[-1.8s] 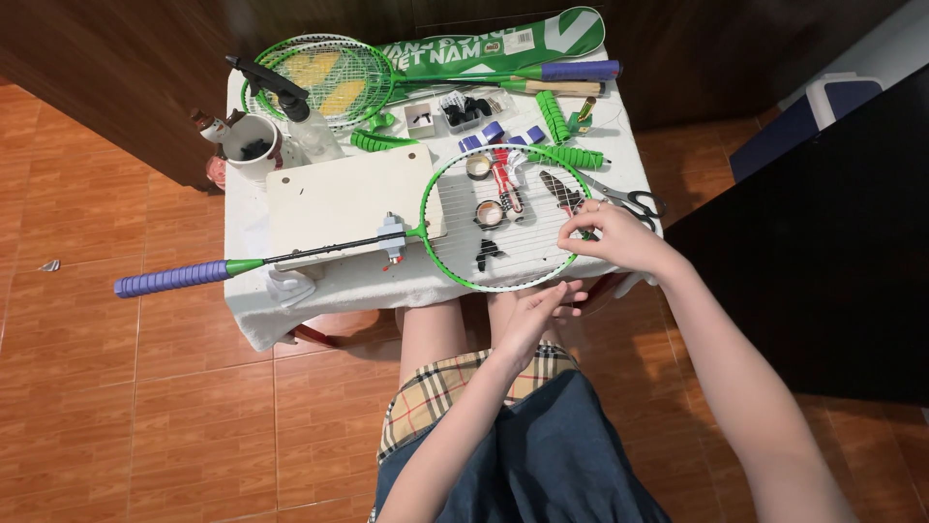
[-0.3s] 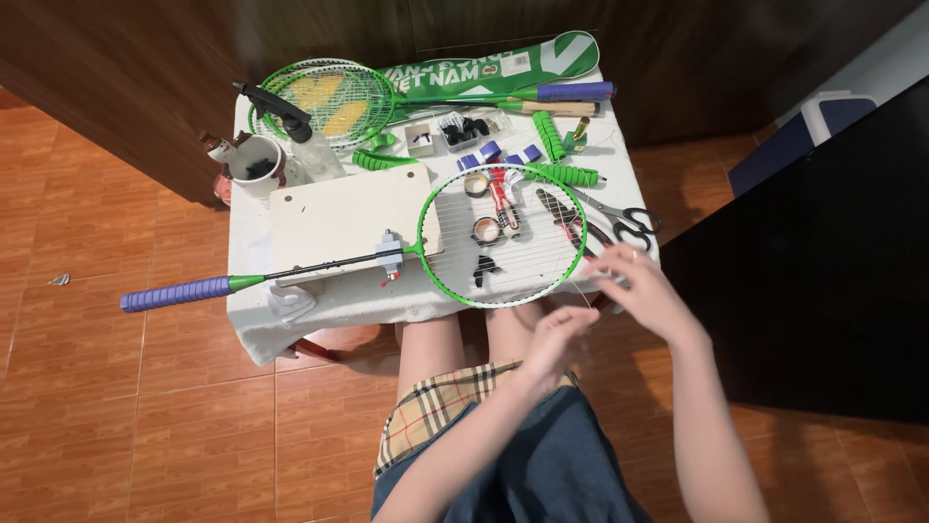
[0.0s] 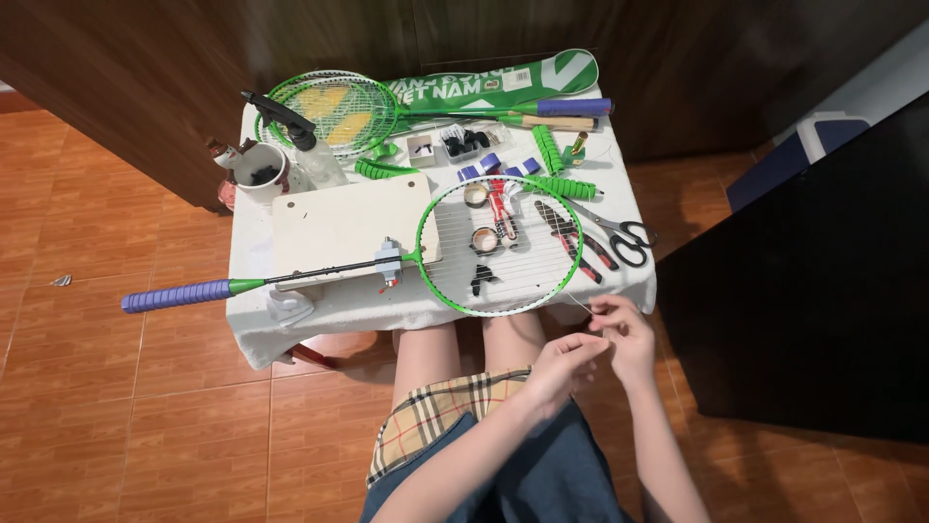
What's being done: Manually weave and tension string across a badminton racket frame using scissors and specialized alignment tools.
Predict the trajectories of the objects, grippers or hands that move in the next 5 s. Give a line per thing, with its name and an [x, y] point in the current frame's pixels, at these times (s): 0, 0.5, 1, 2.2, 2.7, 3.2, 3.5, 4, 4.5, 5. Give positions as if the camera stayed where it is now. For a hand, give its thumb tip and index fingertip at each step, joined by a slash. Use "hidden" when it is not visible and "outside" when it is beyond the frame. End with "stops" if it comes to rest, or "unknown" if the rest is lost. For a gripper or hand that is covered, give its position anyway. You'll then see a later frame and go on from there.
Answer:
thin white racket string: [584, 307] [682, 365] [567, 310] [624, 367] [571, 314] [595, 364] [590, 346] [573, 323] [607, 369] [580, 299]
left hand: [598, 344]/[601, 346] [541, 298]/[557, 294] [549, 300]/[560, 296] [547, 305]/[569, 298] [544, 303]/[564, 298] [549, 308]/[571, 303] [548, 306]/[569, 299] [544, 301]/[563, 295] [551, 301]/[570, 295] [548, 296]/[565, 308]
right hand: [597, 321]/[598, 323] [845, 435]/[846, 433] [583, 301]/[580, 293] [676, 373]/[677, 377] [585, 323]/[578, 320] [665, 468]/[660, 463] [664, 381]/[663, 376] [579, 345]/[572, 344] [674, 465]/[672, 462] [596, 287]/[594, 283]

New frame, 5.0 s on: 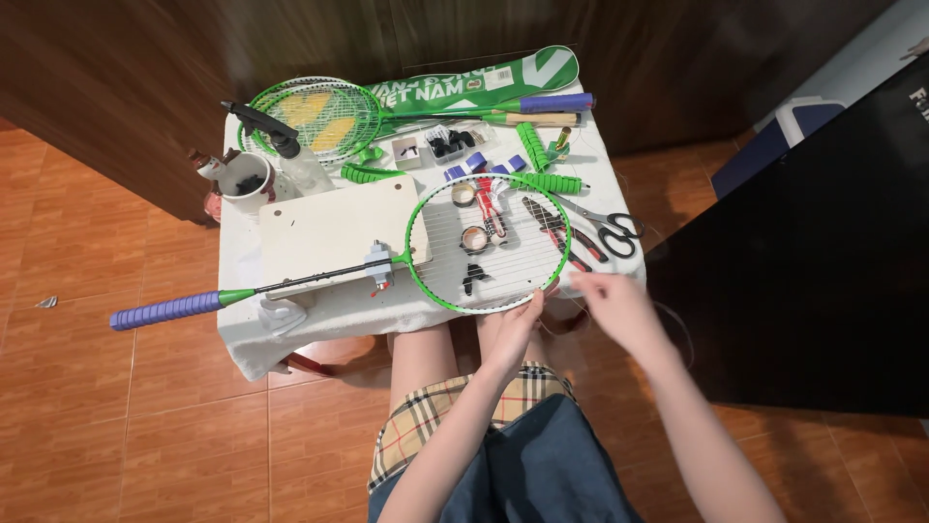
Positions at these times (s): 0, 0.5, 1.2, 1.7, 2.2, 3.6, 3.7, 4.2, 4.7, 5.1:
thin white racket string: [569, 293] [578, 327] [583, 305] [572, 308] [703, 252] [727, 249] [726, 263] [658, 269] [681, 239] [681, 67]
left hand: [538, 292]/[555, 303] [537, 294]/[553, 297] [537, 292]/[558, 291] [532, 289]/[552, 283] [535, 286]/[557, 280] [644, 301]/[637, 286] [642, 297]/[631, 284] [617, 291]/[626, 277] [624, 295]/[621, 276] [620, 301]/[621, 276]
right hand: [584, 281]/[582, 276] [606, 359]/[601, 356] [615, 277]/[623, 260] [612, 300]/[613, 305] [755, 249]/[758, 250] [786, 201]/[774, 227] [776, 224]/[768, 250] [668, 278]/[660, 291] [723, 196]/[719, 193] [781, 94]/[825, 37]

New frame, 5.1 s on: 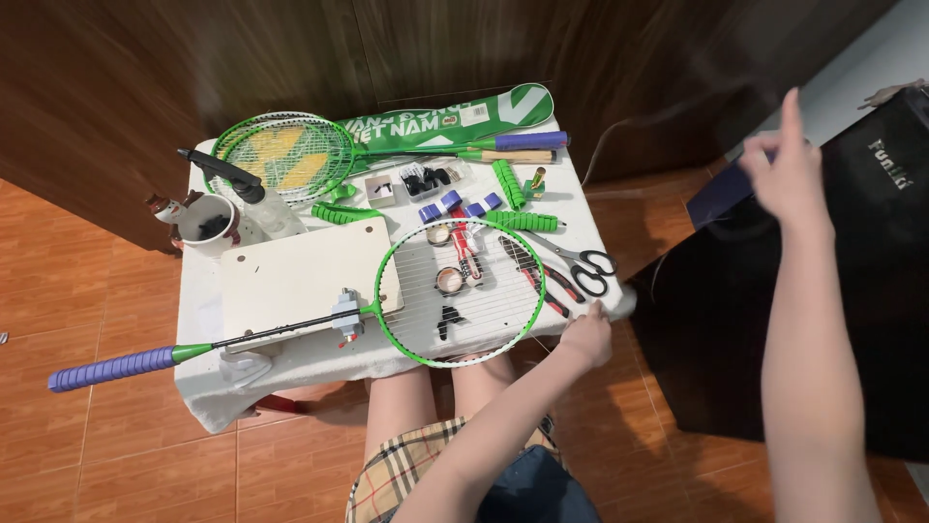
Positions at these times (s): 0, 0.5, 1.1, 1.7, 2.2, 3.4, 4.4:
thin white racket string: [660, 119] [605, 169] [544, 339] [593, 365] [515, 354] [549, 343] [561, 351]
left hand: [601, 345]/[602, 319] [416, 265]/[422, 241] [379, 251]/[378, 251] [377, 255]/[378, 259] stops
right hand: [756, 153]/[798, 100] [602, 316]/[604, 311] [564, 357]/[562, 356] [660, 391]/[671, 384] [532, 334]/[526, 335] [523, 194]/[537, 168] [549, 165]/[571, 172]

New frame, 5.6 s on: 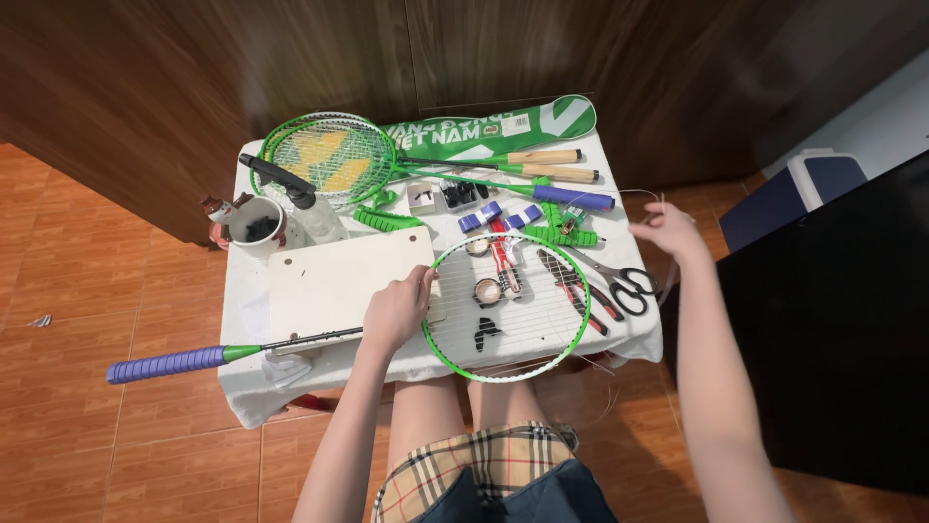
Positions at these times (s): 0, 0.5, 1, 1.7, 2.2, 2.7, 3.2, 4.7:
thin white racket string: [639, 196] [571, 371] [610, 394] [568, 389] [626, 393] [612, 388] [578, 352] [564, 332]
left hand: [431, 275]/[427, 278] [428, 276]/[425, 280] [430, 277]/[428, 281] [430, 279]/[426, 282] [430, 278]/[427, 282] [601, 395]/[592, 375] [596, 383]/[599, 385] [556, 370]/[555, 393]
right hand: [634, 225]/[653, 207] [583, 372]/[578, 365] [706, 497]/[707, 504] [591, 379]/[582, 373] [678, 436]/[673, 431] [625, 264]/[610, 247] [565, 256]/[557, 258] [565, 254]/[562, 255]

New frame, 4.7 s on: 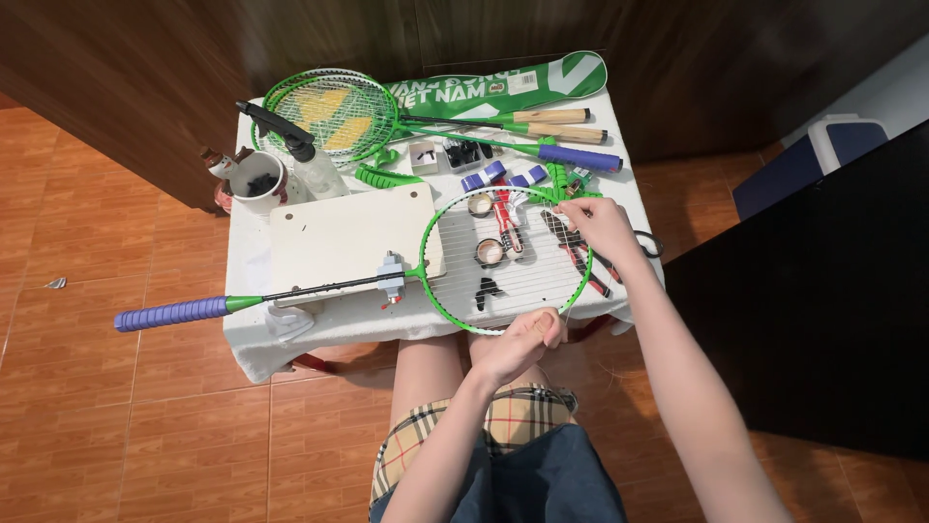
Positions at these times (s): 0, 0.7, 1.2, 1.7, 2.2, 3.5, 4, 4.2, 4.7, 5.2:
thin white racket string: [560, 283] [560, 292] [560, 292] [559, 291] [558, 291] [564, 314] [563, 315] [563, 320] [561, 333] [555, 335]
left hand: [550, 318]/[549, 341] [549, 319]/[545, 339] [546, 317]/[542, 337] [544, 315]/[541, 338] [539, 310]/[540, 337] [549, 327]/[552, 350] [537, 324]/[539, 344] [542, 329]/[538, 344] [541, 354]/[545, 379] [532, 348]/[538, 374]
right hand: [564, 207]/[562, 209] [580, 267]/[563, 266] [583, 271]/[563, 269] [579, 249]/[559, 249] [577, 232]/[555, 232] [552, 203]/[546, 209] [551, 204]/[547, 208] [557, 207]/[560, 176] [616, 293]/[606, 280] [574, 331]/[580, 322]

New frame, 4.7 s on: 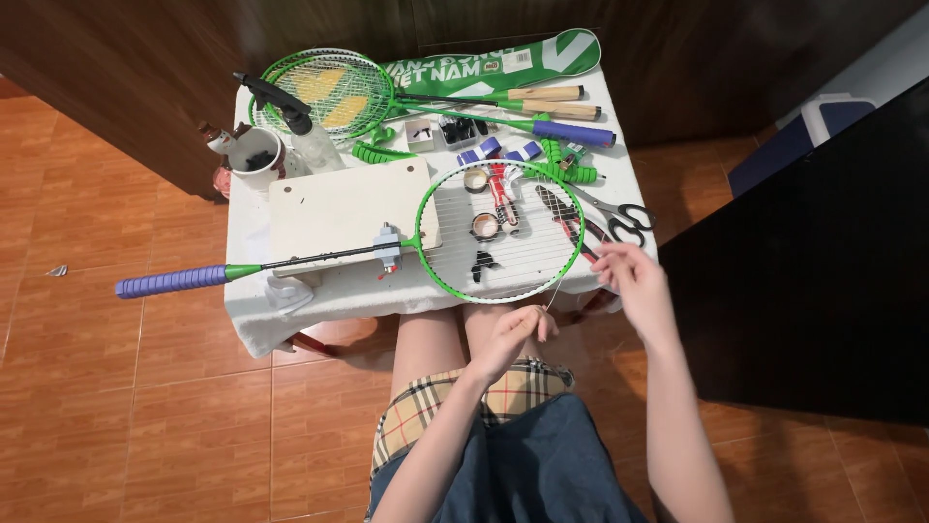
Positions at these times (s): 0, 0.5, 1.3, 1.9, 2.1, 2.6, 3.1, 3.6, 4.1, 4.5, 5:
left hand: [535, 313]/[539, 338] [527, 308]/[532, 334] [517, 301]/[520, 329] [522, 305]/[521, 332] [522, 305]/[519, 332] [516, 294]/[507, 321] [517, 296]/[504, 321] stops
right hand: [607, 256]/[598, 244] [567, 293]/[573, 284] [560, 290]/[570, 291] [557, 290]/[565, 293] [556, 287]/[566, 292] [560, 286]/[566, 289] [555, 286]/[560, 286] [559, 286]/[563, 287] [562, 286]/[565, 288] [566, 277]/[570, 273] [599, 252]/[590, 248]

